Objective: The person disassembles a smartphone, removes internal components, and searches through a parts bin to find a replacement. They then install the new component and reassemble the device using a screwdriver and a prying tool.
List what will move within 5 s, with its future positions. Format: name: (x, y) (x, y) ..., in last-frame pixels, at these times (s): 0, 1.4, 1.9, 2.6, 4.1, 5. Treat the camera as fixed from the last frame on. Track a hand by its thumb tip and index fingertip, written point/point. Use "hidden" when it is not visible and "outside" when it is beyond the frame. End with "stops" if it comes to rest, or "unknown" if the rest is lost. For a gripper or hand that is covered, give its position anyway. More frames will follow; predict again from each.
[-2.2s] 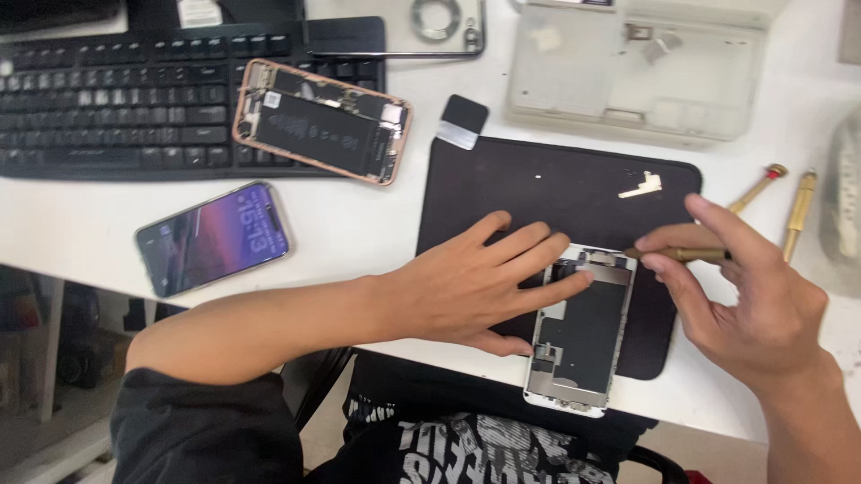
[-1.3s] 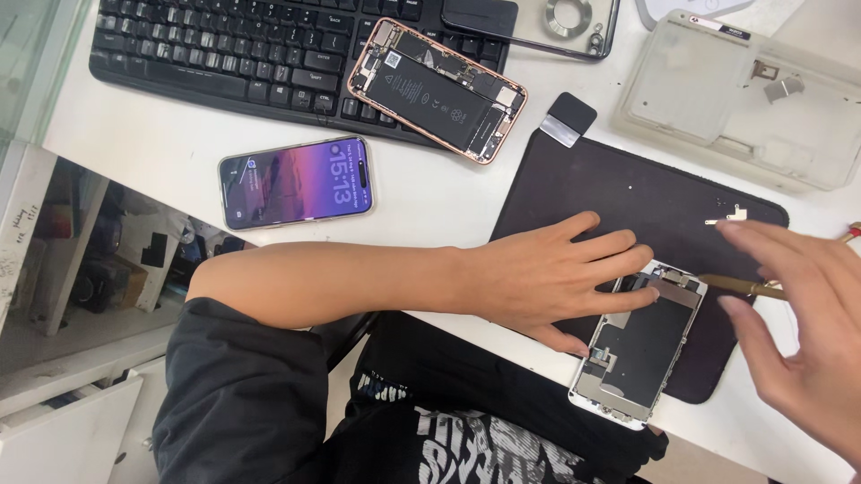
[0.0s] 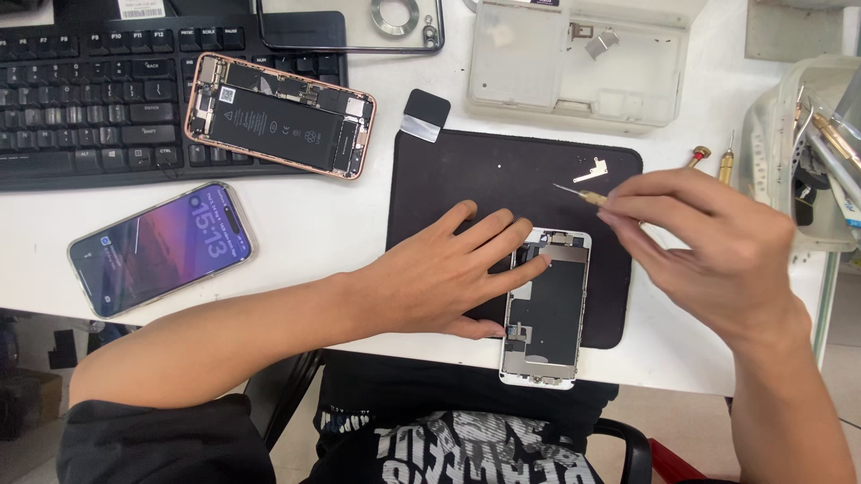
brass precision screwdriver: (599, 200) (620, 230) (608, 229) hidden (545, 198) (663, 256)
right hand: (609, 212)/(611, 202) (598, 234)/(616, 178) (585, 233)/(601, 179) (584, 270)/(529, 214) (551, 239)/(503, 185) (630, 256)/(645, 208)

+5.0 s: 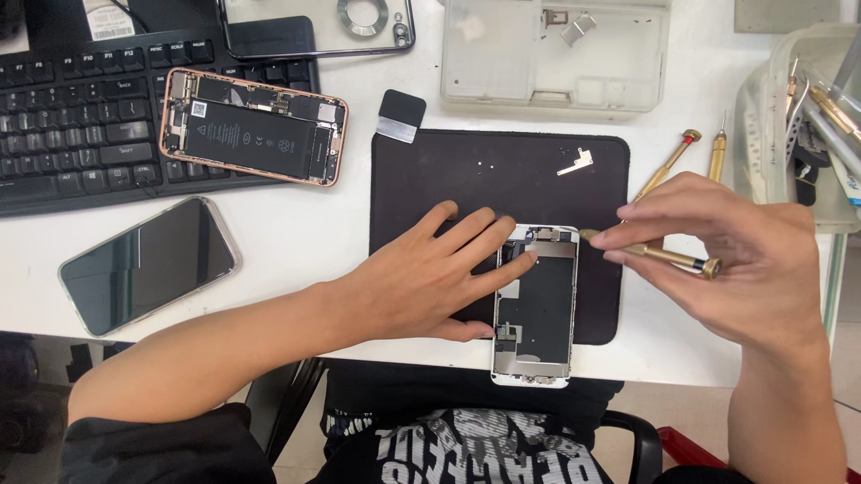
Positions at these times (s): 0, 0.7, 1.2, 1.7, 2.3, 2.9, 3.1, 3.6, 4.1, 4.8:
brass precision screwdriver: (648, 251) (610, 216) (596, 231) (582, 245) (556, 200) (542, 189) (565, 197) (643, 225) (623, 226) (575, 247)
right hand: (616, 253)/(627, 203) (588, 224)/(597, 163) (595, 261)/(553, 225) (592, 272)/(555, 197) (571, 219)/(568, 200) (543, 220)/(499, 179) (555, 218)/(508, 176) (621, 230)/(640, 183) (603, 233)/(612, 190) (569, 263)/(594, 255)

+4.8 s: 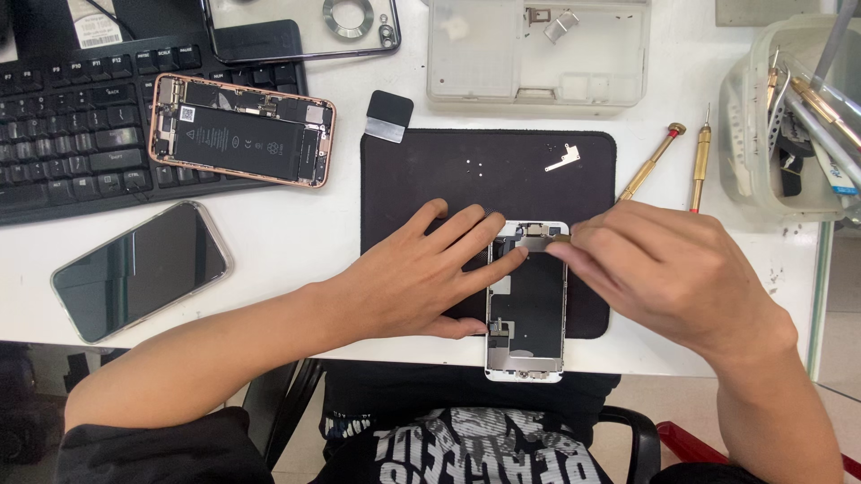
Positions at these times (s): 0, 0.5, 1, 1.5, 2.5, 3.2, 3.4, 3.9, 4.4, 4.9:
brass precision screwdriver: (565, 239) (571, 242) (577, 245) (607, 236) (548, 178) (563, 206) (568, 215) (563, 252) (601, 239) (558, 159)
small metal earpiece bracket: (538, 230) (538, 230) (538, 230) (538, 230) (538, 230) (538, 230) (538, 230) (543, 231) (549, 231) (511, 149)
right hand: (559, 256)/(583, 247) (588, 258)/(538, 225) (571, 263)/(556, 199) (594, 248)/(594, 181) (563, 209)/(524, 175) (566, 215)/(518, 179) (548, 236)/(536, 200) (546, 250)/(542, 232) (564, 235)/(562, 213) (531, 160)/(529, 139)

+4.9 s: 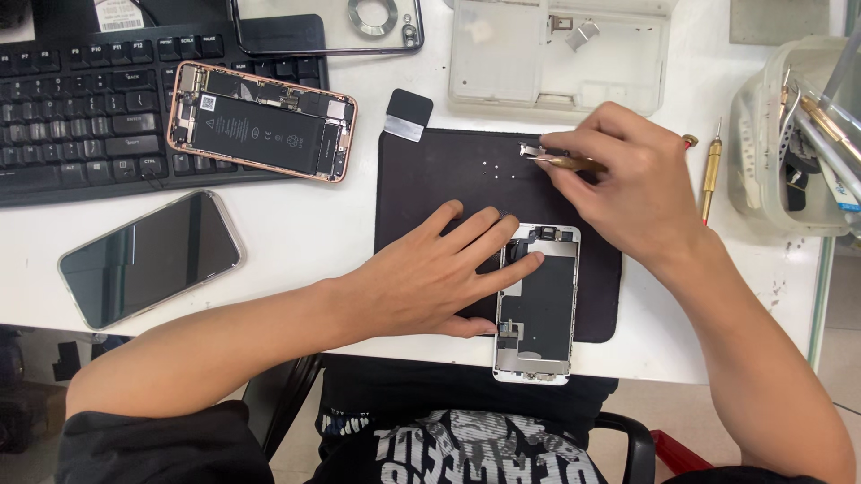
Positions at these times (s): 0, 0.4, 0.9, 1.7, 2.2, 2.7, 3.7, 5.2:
brass precision screwdriver: (576, 163) (589, 251) (581, 255) (637, 281) (601, 331) (580, 365) (614, 389) (645, 256)
small black earpiece speaker: (546, 234) (546, 234) (551, 236) (595, 261) (580, 362) (557, 400) (538, 353) (459, 259)
left hand: (494, 339)/(534, 259) (496, 336)/(532, 258) (497, 335)/(521, 232) (496, 342)/(525, 233) (570, 396)/(568, 342) (557, 422)/(556, 389) (531, 371)/(534, 337) (457, 275)/(452, 241)
right hand: (549, 163)/(549, 141) (552, 254)/(551, 224) (548, 251)/(554, 226) (596, 275)/(602, 252) (602, 347)/(561, 346) (583, 379)/(551, 386) (560, 360)/(565, 343) (632, 246)/(643, 223)

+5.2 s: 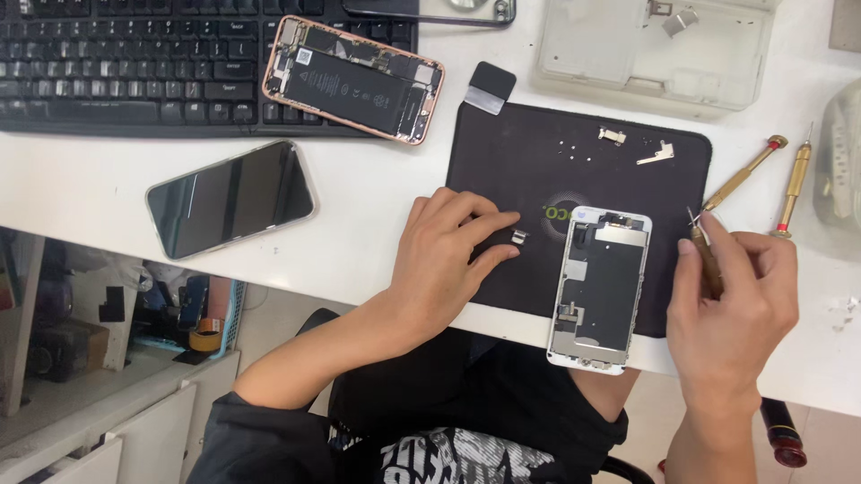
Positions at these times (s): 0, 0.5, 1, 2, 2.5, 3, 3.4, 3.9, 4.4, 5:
brass precision screwdriver: (705, 255) hidden hidden hidden hidden hidden hidden hidden (860, 240) (860, 240)
clear plastic parts box with orange label: hidden hidden hidden hidden (204, 378) (310, 370) (323, 388) (241, 363) (280, 269) (446, 262)
left hand: (514, 252)/(514, 218) (396, 340)/(392, 333) (40, 344)/outside (65, 369)/(37, 391) (224, 369)/(149, 399) (342, 399)/(268, 406) (352, 410)/(278, 404) (283, 409)/(182, 383) (291, 376)/(131, 306) (431, 342)/(355, 240)

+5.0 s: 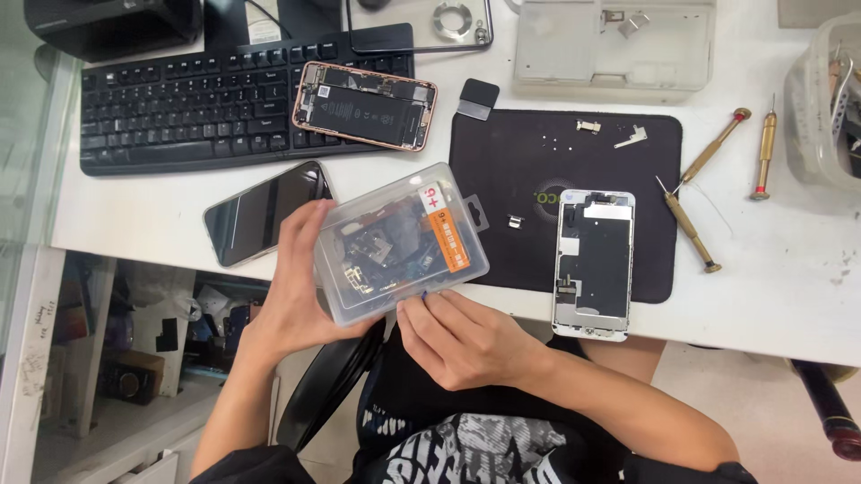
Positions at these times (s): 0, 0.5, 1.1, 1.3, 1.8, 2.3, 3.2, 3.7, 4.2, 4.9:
smartphone in clear case: (262, 212) (262, 212) (268, 180) (245, 168) (238, 162) stops
small black earpiece speaker: (515, 222) (515, 222) (515, 222) (515, 222) (515, 222) (515, 222) (515, 222) (515, 222) (563, 219) (555, 201)
clear plastic parts box with orange label: (400, 243) (444, 232) (435, 224) (434, 209) (447, 198) (443, 190) stops
bunch of black flex cable parts: hidden hidden hidden hidden hidden (422, 172) (421, 167) (442, 137) (429, 138) (429, 138)
left hand: (379, 307)/(329, 203) (402, 317)/(382, 186) (259, 223)/(244, 151) (259, 213)/(247, 134) (398, 252)/(409, 145) (351, 30)/outside (399, 188)/(402, 165) (420, 145)/(427, 105) (486, 208)/(487, 180) (534, 210)/(542, 215)
right hand: (421, 323)/(410, 304) (451, 316)/(442, 292) (437, 290)/(426, 278) (440, 275)/(424, 260) (453, 286)/(447, 264) (586, 228)/(580, 205) (471, 181)/(458, 162) (536, 187)/(539, 154) (566, 241)/(570, 217) (543, 234)/(565, 186)

